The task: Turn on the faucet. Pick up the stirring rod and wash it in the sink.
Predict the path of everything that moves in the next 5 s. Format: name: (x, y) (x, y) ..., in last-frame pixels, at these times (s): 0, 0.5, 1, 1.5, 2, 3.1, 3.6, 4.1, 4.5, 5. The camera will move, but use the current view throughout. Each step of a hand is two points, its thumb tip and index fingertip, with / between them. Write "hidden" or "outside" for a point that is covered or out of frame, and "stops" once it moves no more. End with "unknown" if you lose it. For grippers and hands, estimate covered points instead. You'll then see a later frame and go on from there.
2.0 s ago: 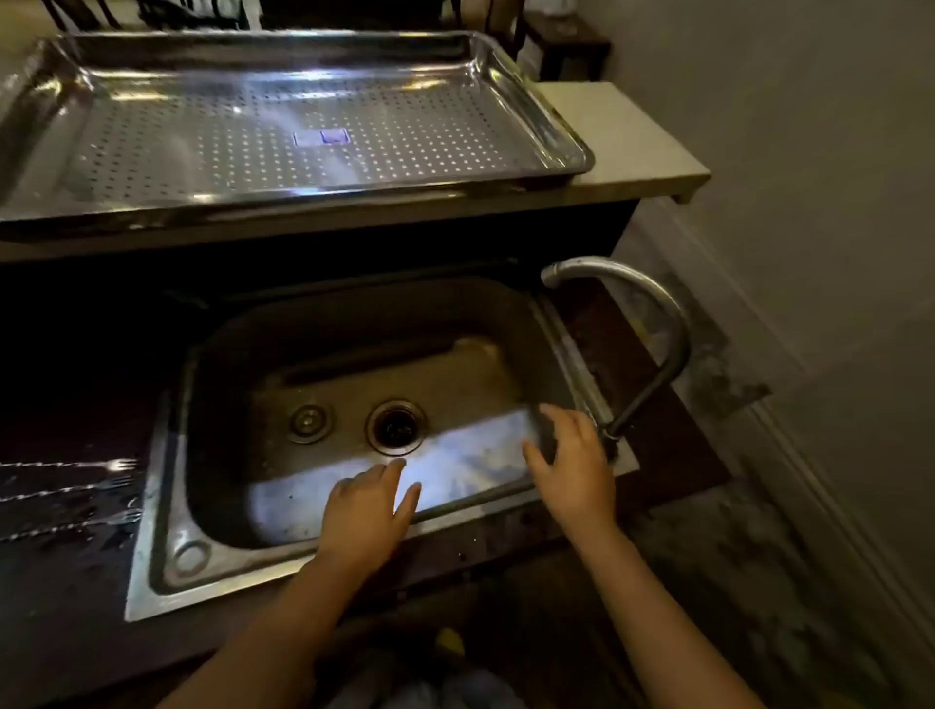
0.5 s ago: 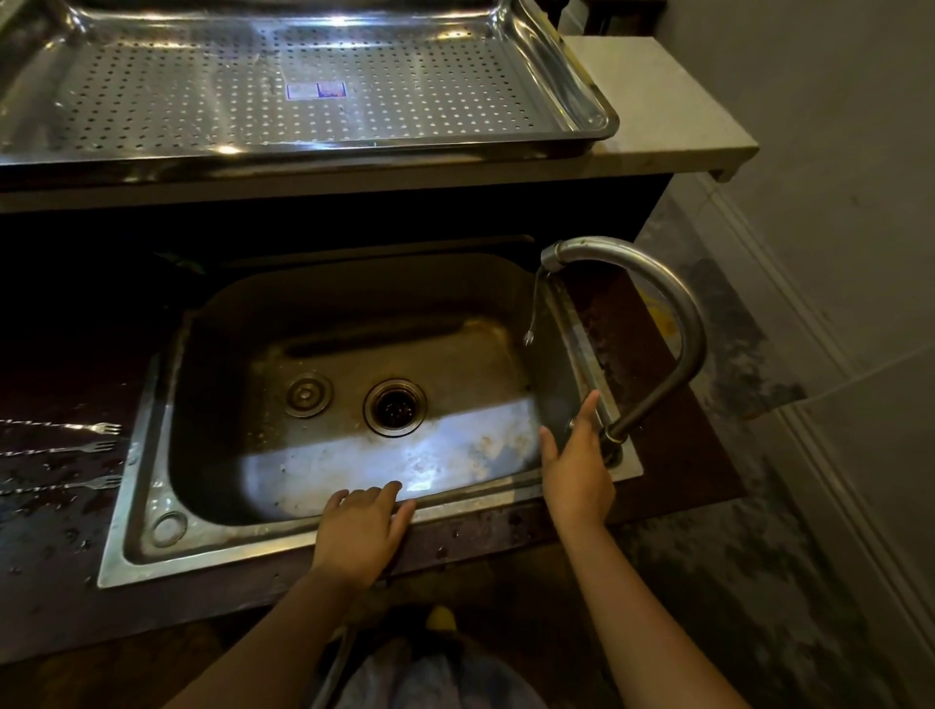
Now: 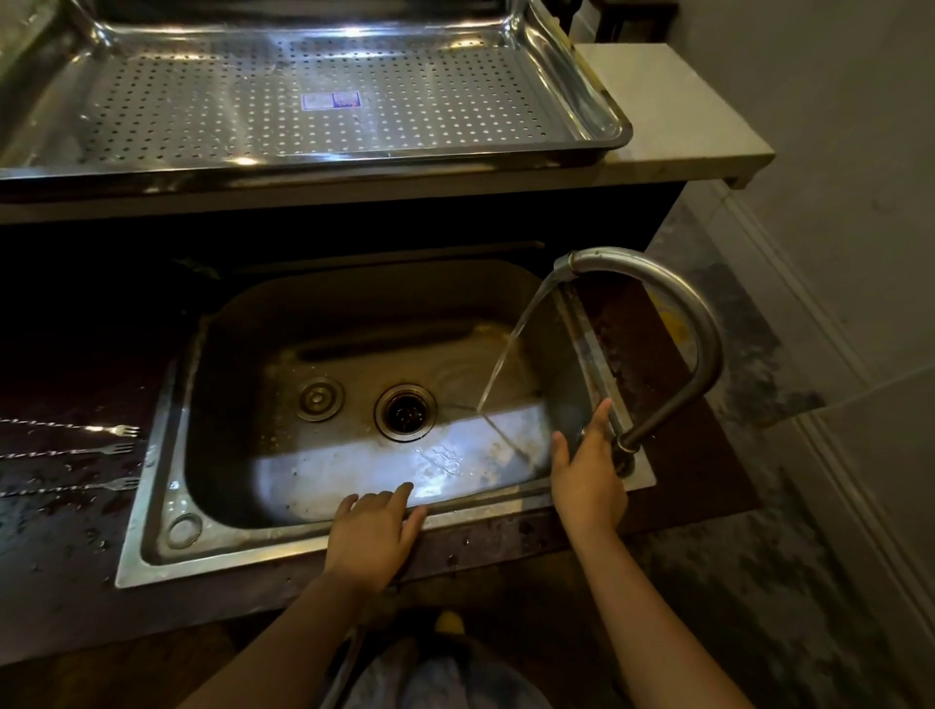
twisted metal stirring rod: (47, 491) (47, 491) (47, 491) (40, 493) (46, 496) (332, 350) (423, 339) (458, 329) (532, 333) (572, 338)
left hand: (421, 504)/(411, 475) (293, 471)/(275, 436) outside/(0, 483) outside outside (283, 335)/(291, 333) (382, 331)/(393, 333) (406, 324)/(418, 322) (478, 326)/(489, 323) (524, 328)/(535, 327)
right hand: (560, 430)/(614, 399) (362, 452)/(389, 417) (101, 473)/(110, 449) (70, 471)/(84, 473) (107, 510)/(86, 503) (393, 367)/(386, 352) (488, 333)/(482, 331) (521, 322)/(512, 323) (557, 329)/(556, 321) (579, 333)/(583, 326)

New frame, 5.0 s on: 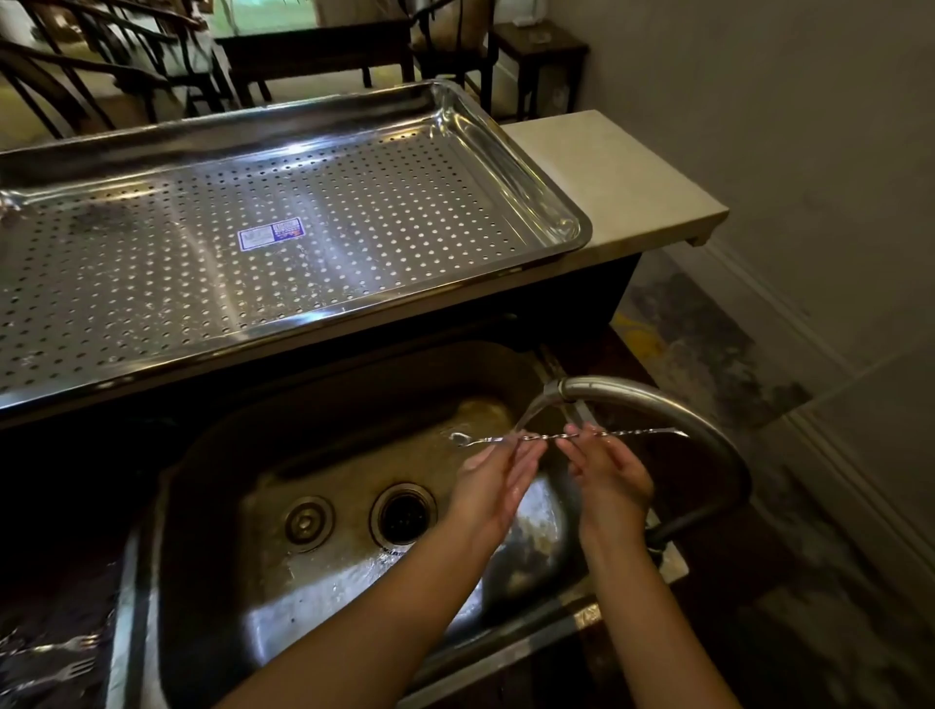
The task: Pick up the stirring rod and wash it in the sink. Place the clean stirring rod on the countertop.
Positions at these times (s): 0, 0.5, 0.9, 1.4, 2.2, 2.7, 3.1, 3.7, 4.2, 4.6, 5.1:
twisted metal stirring rod: (570, 436) (626, 443) (647, 439) (637, 443) (481, 425) (394, 448) (361, 464) (406, 463) (173, 574) outside outside
left hand: (518, 438)/(530, 436) (556, 441)/(566, 438) (555, 440)/(573, 434) (557, 434)/(569, 432) (410, 427)/(422, 422) (315, 458)/(325, 453) (275, 487)/(287, 480) (323, 490)/(333, 487) (46, 635)/(67, 614) outside outside
right hand: (577, 433)/(579, 426) (595, 439)/(599, 426) (612, 433)/(618, 419) (627, 433)/(618, 432) (505, 423)/(495, 422) (458, 435)/(449, 440) (422, 444)/(414, 443) (468, 442)/(464, 446) (227, 561)/(220, 564) outside outside

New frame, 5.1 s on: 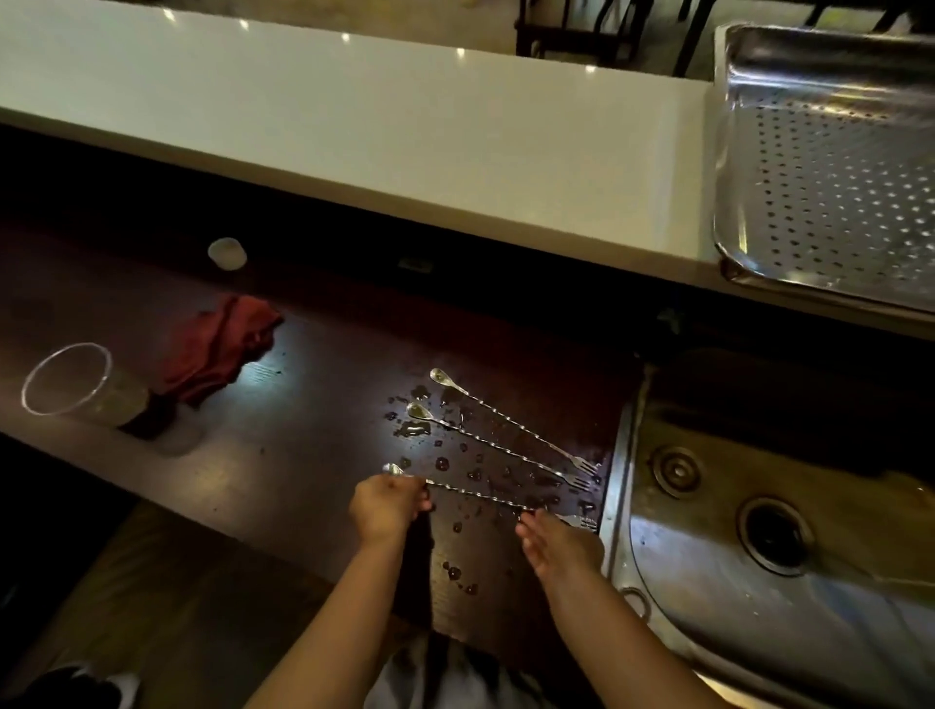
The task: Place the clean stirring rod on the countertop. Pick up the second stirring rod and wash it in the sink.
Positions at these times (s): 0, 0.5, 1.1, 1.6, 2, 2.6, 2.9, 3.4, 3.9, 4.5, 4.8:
twisted metal stirring rod: (497, 447) (497, 447) (491, 447) (524, 437) (743, 443) outside outside outside outside outside outside
left hand: (417, 480)/(424, 490) (451, 446)/(465, 452) (479, 445)/(488, 449) (511, 427)/(517, 425) (727, 430)/(728, 424) outside outside outside outside outside outside
right hand: (533, 516)/(525, 520) (535, 450)/(536, 430) (563, 510)/(555, 495) (585, 459)/(580, 465) (887, 543)/(897, 562) outside outside outside outside outside outside

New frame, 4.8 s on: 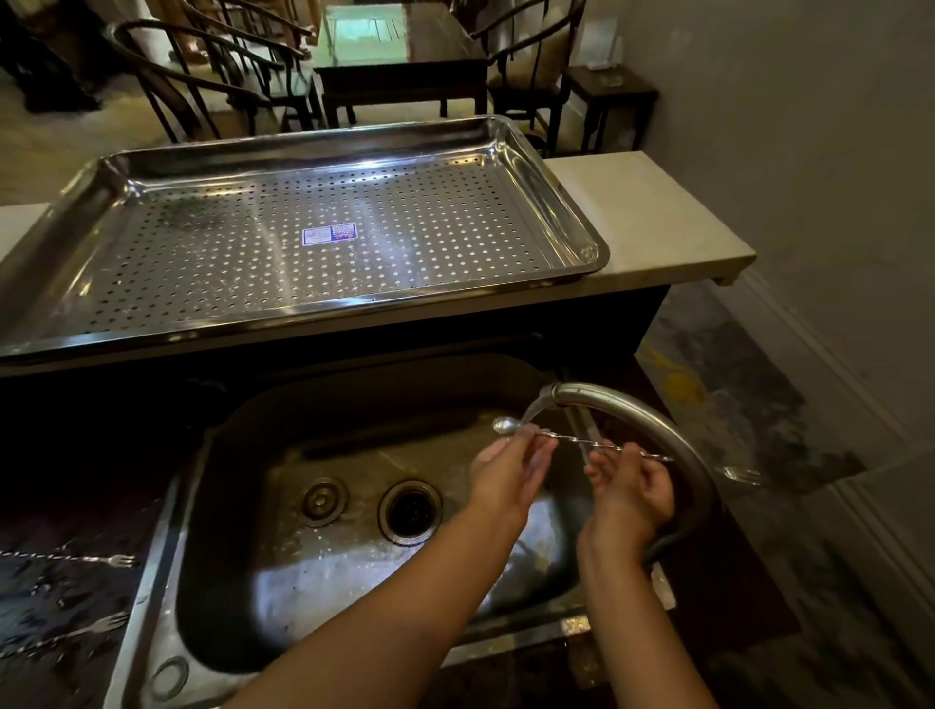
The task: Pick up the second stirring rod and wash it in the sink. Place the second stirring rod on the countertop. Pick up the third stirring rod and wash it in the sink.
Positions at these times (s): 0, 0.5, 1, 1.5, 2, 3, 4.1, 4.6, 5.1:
twisted metal stirring rod: (625, 450) (555, 431) (449, 419) (302, 454) (37, 572) (20, 605) (53, 598) stops
twisted metal stirring rod: (51, 557) (51, 557) (51, 557) (51, 557) (51, 557) (51, 557) (51, 559) (106, 497) (351, 442)
left hand: (537, 429)/(541, 431) (466, 410)/(468, 407) (354, 411)/(359, 410) (230, 457)/(240, 448) outside outside (24, 553)/(6, 561) (49, 496)/(49, 494) (290, 443)/(305, 440)
right hand: (630, 442)/(622, 445) (574, 431)/(562, 433) (497, 417)/(491, 418) (351, 441)/(341, 427) (104, 556)/(93, 556) (56, 581)/(45, 590) (78, 555)/(63, 570) (157, 496)/(156, 501) (442, 440)/(440, 438)

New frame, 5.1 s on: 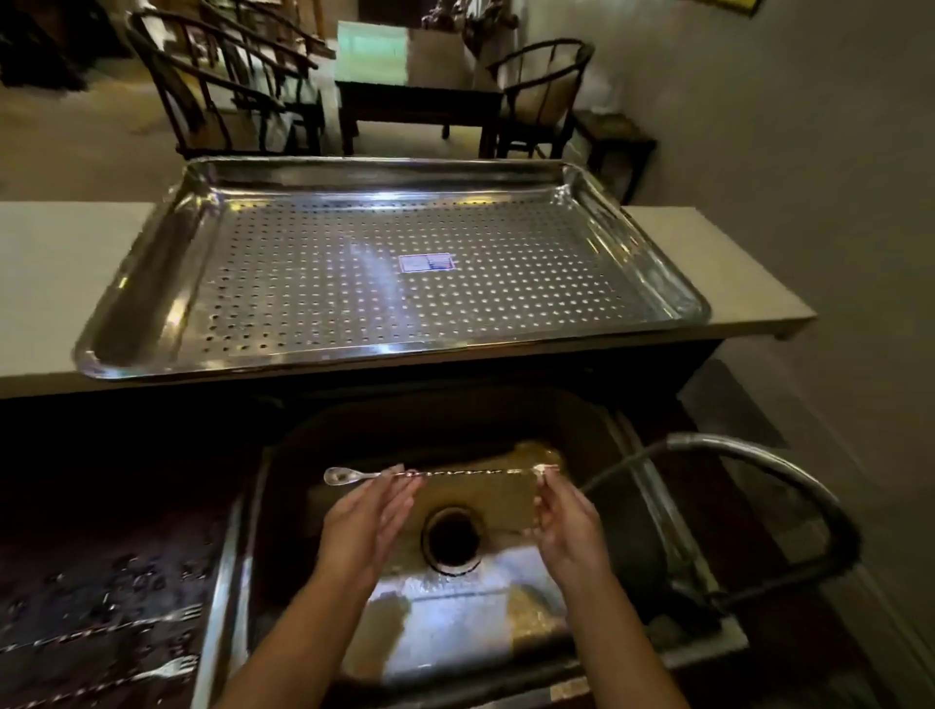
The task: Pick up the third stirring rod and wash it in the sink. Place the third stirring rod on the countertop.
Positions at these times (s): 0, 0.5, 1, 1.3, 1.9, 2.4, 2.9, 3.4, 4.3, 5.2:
twisted metal stirring rod: (444, 472) (522, 467) (578, 470) (609, 469) (708, 484) (722, 494) (647, 474) (519, 454) (531, 465) (124, 571)
left hand: (390, 472)/(405, 470) (471, 464)/(480, 463) (525, 468)/(536, 465) (557, 466)/(569, 464) (637, 471)/(651, 470) (648, 468)/(659, 471) (577, 442)/(593, 447) (452, 440)/(463, 442) (481, 455)/(487, 452) outside
right hand: (537, 475)/(537, 473) (617, 468)/(610, 467) (631, 469)/(627, 461) (661, 469)/(658, 460) (678, 475)/(680, 466) (711, 477)/(708, 480) (668, 471)/(656, 470) (612, 457)/(601, 456) (610, 478)/(612, 469) (182, 556)/(180, 558)

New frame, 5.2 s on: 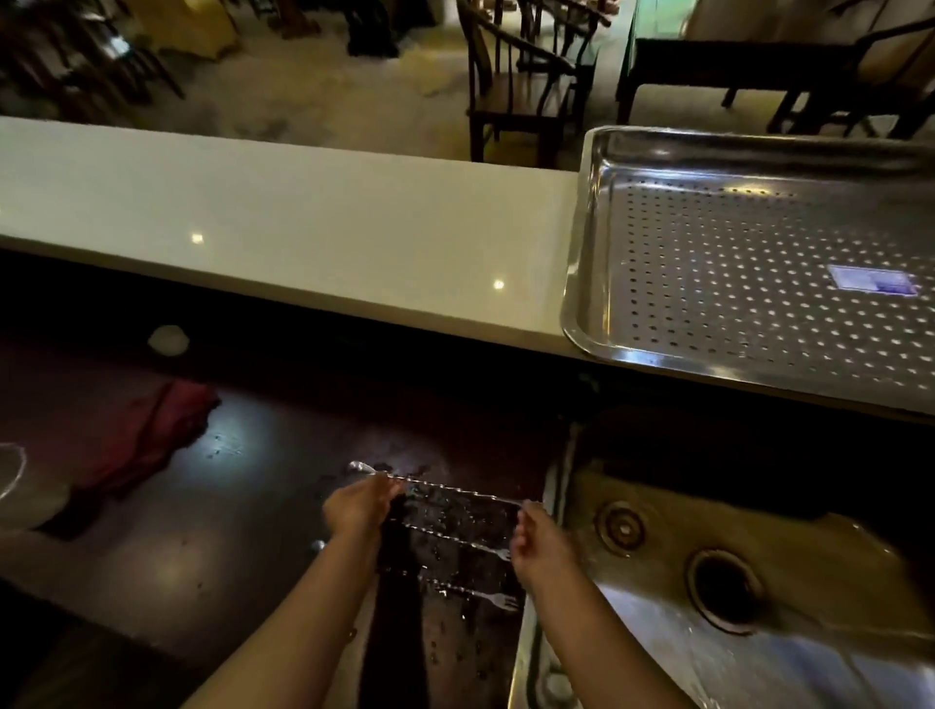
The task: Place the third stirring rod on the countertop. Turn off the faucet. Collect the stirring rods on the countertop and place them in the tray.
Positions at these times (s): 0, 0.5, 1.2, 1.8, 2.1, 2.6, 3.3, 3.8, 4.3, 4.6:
left hand: (382, 481)/(380, 483) (385, 469)/(384, 493) (579, 482)/(590, 487) outside/(932, 702) outside outside/(852, 704) outside/(848, 699) (717, 629)/(687, 572) (431, 568)/(422, 495) (409, 565)/(420, 477)
right hand: (518, 506)/(523, 509) (508, 518)/(508, 517) (657, 536)/(644, 528) outside outside outside outside (788, 669)/(808, 607) (482, 575)/(502, 494) (445, 581)/(467, 479)

